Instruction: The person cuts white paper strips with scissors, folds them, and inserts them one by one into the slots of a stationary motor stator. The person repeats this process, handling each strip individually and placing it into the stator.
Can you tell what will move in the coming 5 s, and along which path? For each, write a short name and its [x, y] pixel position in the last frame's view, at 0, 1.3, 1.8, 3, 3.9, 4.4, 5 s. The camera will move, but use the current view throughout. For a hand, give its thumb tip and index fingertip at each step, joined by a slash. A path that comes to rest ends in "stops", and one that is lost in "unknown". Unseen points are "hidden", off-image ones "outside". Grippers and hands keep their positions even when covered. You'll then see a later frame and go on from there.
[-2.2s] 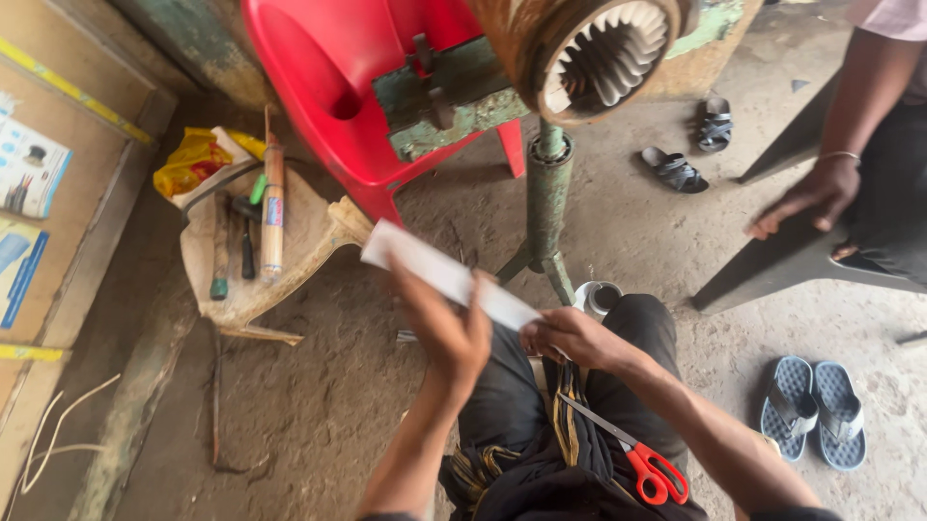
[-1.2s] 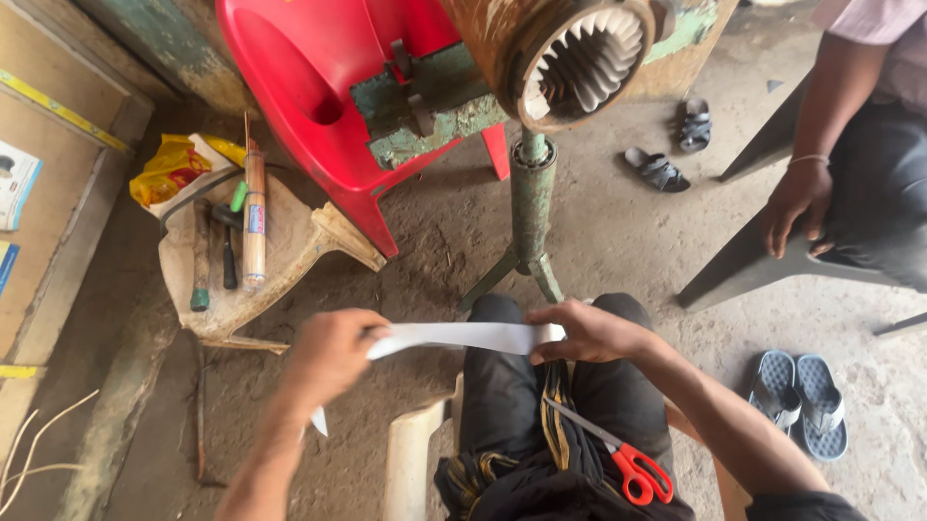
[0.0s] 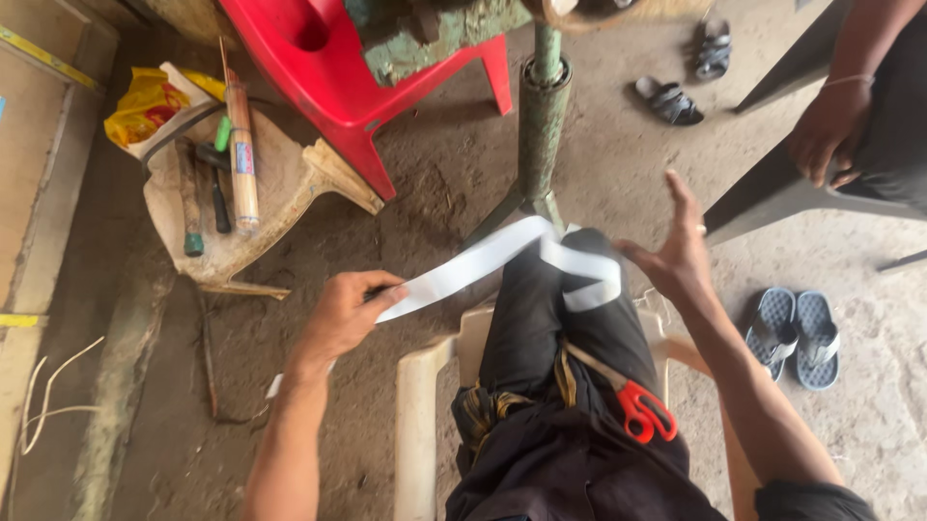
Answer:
red-handled scissors: [630, 395] [600, 368] [565, 343] [598, 287] [572, 381] [562, 361] [568, 363]
long white paper strip: [471, 265] [488, 282] [550, 285] [554, 275] [541, 272] [548, 275] [559, 276]
left hand: [405, 296]/[407, 288] [459, 291]/[456, 279] [538, 307]/[536, 299] [553, 293]/[551, 288] [525, 268]/[519, 267] [532, 276]/[533, 267] [540, 278]/[541, 269]
right hand: [619, 245]/[661, 190] [608, 398]/[605, 360] [564, 340]/[545, 326] [560, 301]/[555, 300] [594, 420]/[550, 360] [580, 398]/[548, 337] [578, 400]/[558, 338]

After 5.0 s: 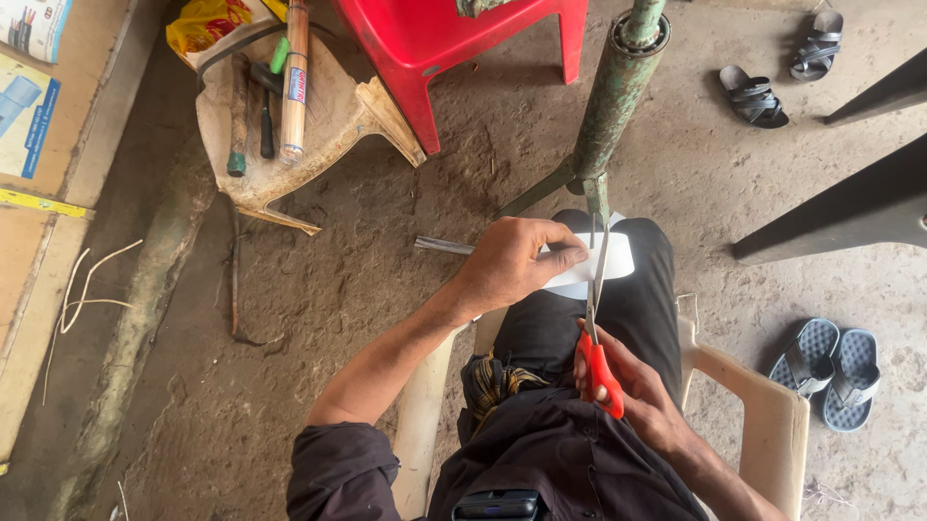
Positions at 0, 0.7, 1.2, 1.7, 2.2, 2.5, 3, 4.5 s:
red-handled scissors: [594, 350] [602, 348] [603, 342] [652, 367] [661, 399] stops
long white paper strip: [604, 258] [599, 265] [595, 262] [568, 251] stops
short white paper strip: hidden hidden hidden [554, 259] [540, 253] [531, 261] [570, 231] [671, 261]
short white paper strip: hidden hidden hidden [556, 256] [543, 250] [534, 258] [578, 230] [684, 256]
left hand: [583, 256]/[584, 247] [592, 263]/[588, 259] [590, 266]/[589, 261] [567, 240]/[569, 237] [544, 237]/[549, 234] [528, 242]/[534, 239] [554, 223]/[563, 221] [667, 253]/[668, 239]
right hand: [594, 389]/[584, 324] [600, 390]/[596, 326] [600, 382]/[599, 320] [648, 392]/[658, 358] [592, 319]/[605, 290] [522, 263]/[529, 243] [591, 237]/[589, 226] [718, 248]/[707, 235]

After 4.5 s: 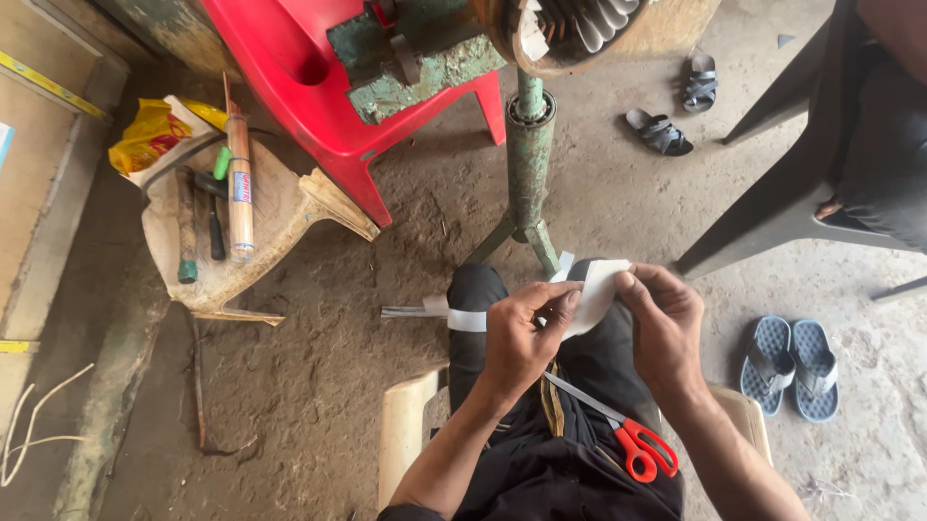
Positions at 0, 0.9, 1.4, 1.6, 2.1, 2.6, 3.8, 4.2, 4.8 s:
short white paper strip: [588, 300] [564, 306] [559, 313] [560, 311] [544, 352] [541, 348] hidden outside outside
short white paper strip: [598, 294] [580, 299] [575, 312] [571, 318] [564, 336] [565, 326] [630, 298] [622, 291] [617, 288]
left hand: [577, 295]/[578, 282] [563, 294]/[559, 288] [563, 301]/[552, 295] [568, 306]/[558, 299] [567, 313]/[560, 303] [557, 307]/[549, 300] unknown
right hand: [627, 281]/[617, 270] [593, 292]/[593, 270] [598, 292]/[591, 278] [589, 295]/[582, 282] [578, 302]/[574, 293] [577, 304]/[573, 295] [649, 261]/[645, 248] [641, 260]/[635, 248] [632, 266]/[626, 256]

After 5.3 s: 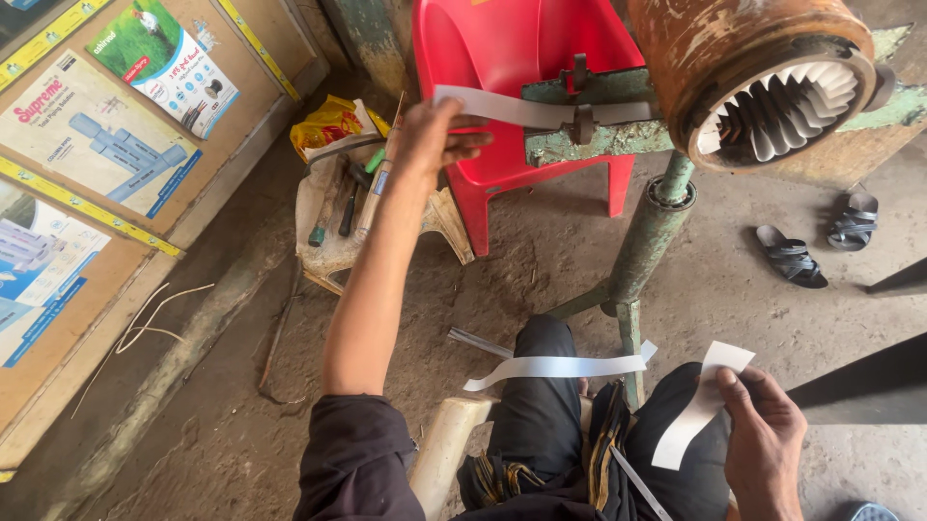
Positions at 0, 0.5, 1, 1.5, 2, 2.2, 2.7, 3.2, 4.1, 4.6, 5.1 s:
long white paper strip: [562, 368] [562, 368] [562, 368] [534, 363] [564, 343] [559, 307] [611, 367] [606, 365] [626, 329] [658, 339] [665, 342]
short white paper strip: [533, 111] [556, 134] stops
short white paper strip: [701, 404] [705, 395] [738, 416] [549, 382] [640, 415] [677, 418] [659, 436] [680, 472] [628, 386] [621, 388] [616, 388]
left hand: [458, 106]/[467, 109] [492, 104]/[500, 125] [512, 205]/[508, 210] [525, 329]/[524, 331] [487, 283]/[492, 288] [460, 230]/[463, 230] [579, 366]/[588, 393] [578, 313]/[595, 317] [619, 347]/[624, 336] [619, 366]/[620, 359] [616, 367]/[612, 357]
right hand: [727, 379]/[723, 367] [730, 382]/[723, 370] [763, 397]/[757, 396] [542, 377]/[547, 369] [641, 404]/[638, 398] [684, 405]/[692, 397] [665, 436]/[658, 427] [680, 469]/[678, 462] [652, 360]/[670, 339] [640, 371]/[654, 353] [636, 374]/[630, 369]

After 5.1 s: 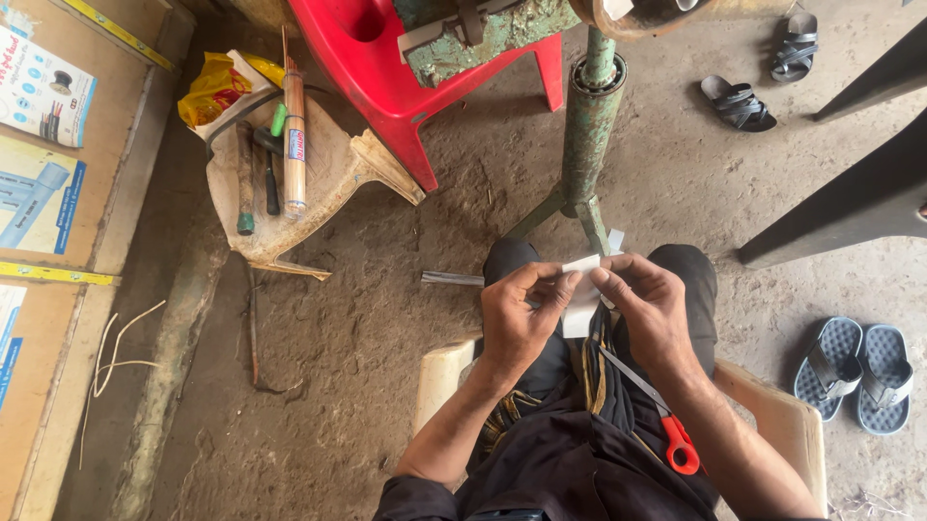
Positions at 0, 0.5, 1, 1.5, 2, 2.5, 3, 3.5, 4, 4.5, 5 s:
long white paper strip: [613, 246] [613, 245] [614, 246] [616, 245] [563, 295] [537, 276] [545, 293] [584, 291] [606, 268] [593, 284] [592, 263]
short white paper strip: [581, 297] [583, 306] [583, 306] [583, 306] [545, 275] [504, 252] [467, 244] [572, 303] [498, 283] [489, 295] [552, 270]
left hand: [575, 278]/[570, 267] [574, 280]/[572, 269] [574, 281]/[572, 270] [571, 280]/[571, 271] [499, 240]/[503, 245] [440, 220]/[449, 232] [552, 277]/[536, 240] [570, 299]/[563, 297] [565, 294]/[558, 292] [570, 286]/[559, 288] [544, 262]/[539, 261]
right hand: [598, 276]/[592, 272] [600, 278]/[594, 279] [600, 280]/[595, 279] [596, 283]/[592, 276] [566, 318]/[549, 310] [569, 310]/[557, 315] [568, 313]/[567, 324] [585, 305]/[586, 273] [550, 302]/[556, 278] [538, 347]/[545, 326] [752, 426]/[742, 444]

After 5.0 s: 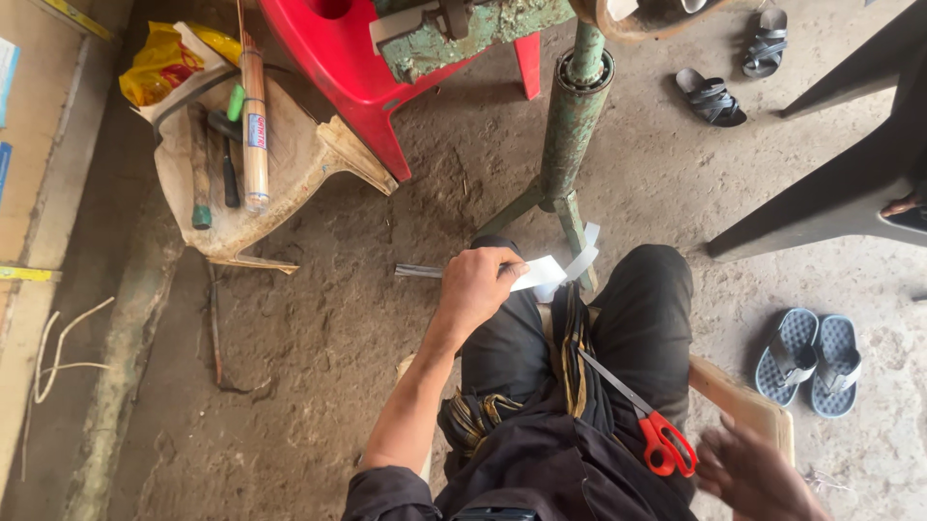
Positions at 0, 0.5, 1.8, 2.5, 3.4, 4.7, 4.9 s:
red-handled scissors: [653, 424] [653, 424] [653, 424] [653, 424] [641, 432] [538, 424] [539, 423]
long white paper strip: [574, 268] [566, 265] [576, 309] [566, 278] [561, 270] [574, 280] [573, 280]
short white paper strip: [533, 274] [526, 272] [599, 374] [562, 319] [528, 286] [538, 301] [538, 301]
left hand: [525, 266]/[520, 264] [516, 266]/[510, 263] [599, 366]/[603, 369] [555, 317]/[556, 324] [516, 287]/[521, 283] [536, 292]/[539, 290] [536, 292]/[540, 290]
right hand: [721, 422]/[712, 440] [726, 410]/[719, 435] [619, 449]/[602, 443] [698, 373]/[674, 382] [655, 456]/[656, 417] [592, 420]/[563, 351] [592, 418]/[566, 350]

